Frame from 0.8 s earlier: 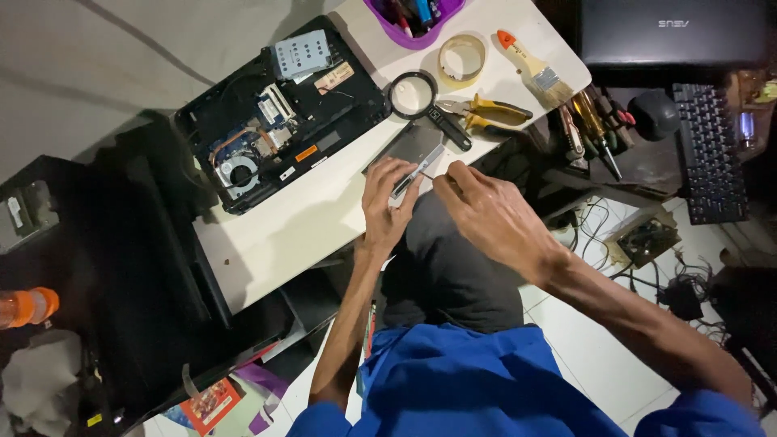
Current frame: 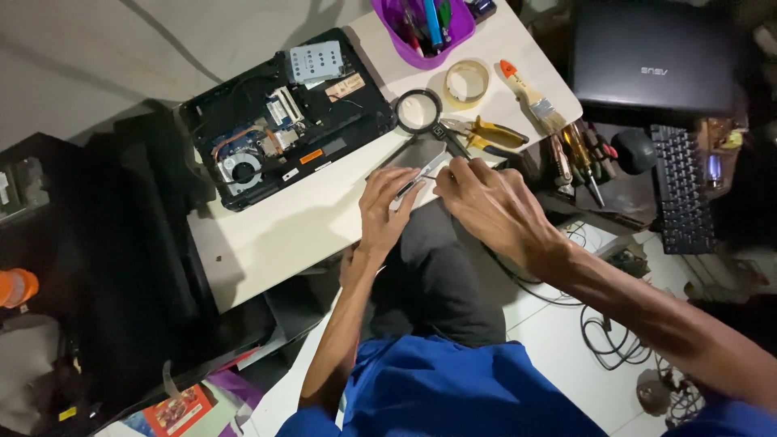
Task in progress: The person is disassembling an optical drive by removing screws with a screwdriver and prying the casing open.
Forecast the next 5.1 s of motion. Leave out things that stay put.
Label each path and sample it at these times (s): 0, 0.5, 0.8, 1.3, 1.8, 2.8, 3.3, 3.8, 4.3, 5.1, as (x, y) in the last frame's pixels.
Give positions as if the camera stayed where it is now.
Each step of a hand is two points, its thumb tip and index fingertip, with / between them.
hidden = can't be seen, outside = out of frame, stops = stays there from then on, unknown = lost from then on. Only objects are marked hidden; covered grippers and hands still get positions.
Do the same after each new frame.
small dark-handled screwdriver: (435, 180) (423, 173) (426, 175) (443, 198) (457, 225) (459, 232) (460, 231) (455, 231) stops
left hand: (421, 181)/(420, 170) (420, 179)/(415, 164) (421, 180)/(418, 166) (429, 191)/(427, 177) (434, 198)/(437, 186) (431, 205)/(438, 201) (431, 205)/(440, 199) (430, 206)/(437, 201) (427, 207)/(437, 201) (424, 210)/(431, 202)
right hand: (467, 169)/(462, 189) (446, 175)/(429, 166) (452, 174)/(447, 181) (469, 230)/(458, 212) (454, 233)/(455, 229) (446, 237)/(464, 228) (448, 233)/(461, 232) (444, 236)/(456, 226) (435, 240)/(452, 232) (447, 231)/(448, 238)

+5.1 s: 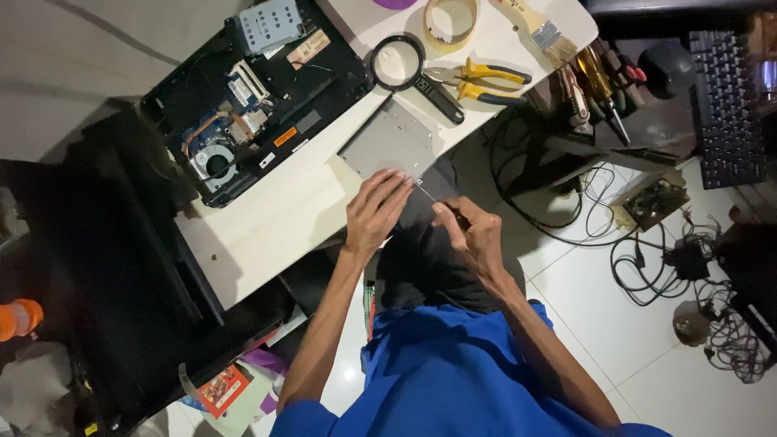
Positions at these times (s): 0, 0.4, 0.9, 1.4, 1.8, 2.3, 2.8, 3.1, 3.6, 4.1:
left hand: (410, 185)/(414, 177) (409, 183)/(413, 175) (404, 182)/(403, 170) (404, 184)/(400, 168) (404, 183)/(404, 160) (402, 180)/(405, 160) stops
right hand: (436, 207)/(438, 213) (431, 210)/(435, 211) (421, 215)/(429, 206) (436, 204)/(433, 193) (435, 208)/(432, 198) (432, 206)/(430, 197) (437, 208)/(433, 202) (443, 202)/(433, 196) (423, 212)/(436, 202) (429, 201)/(435, 201)

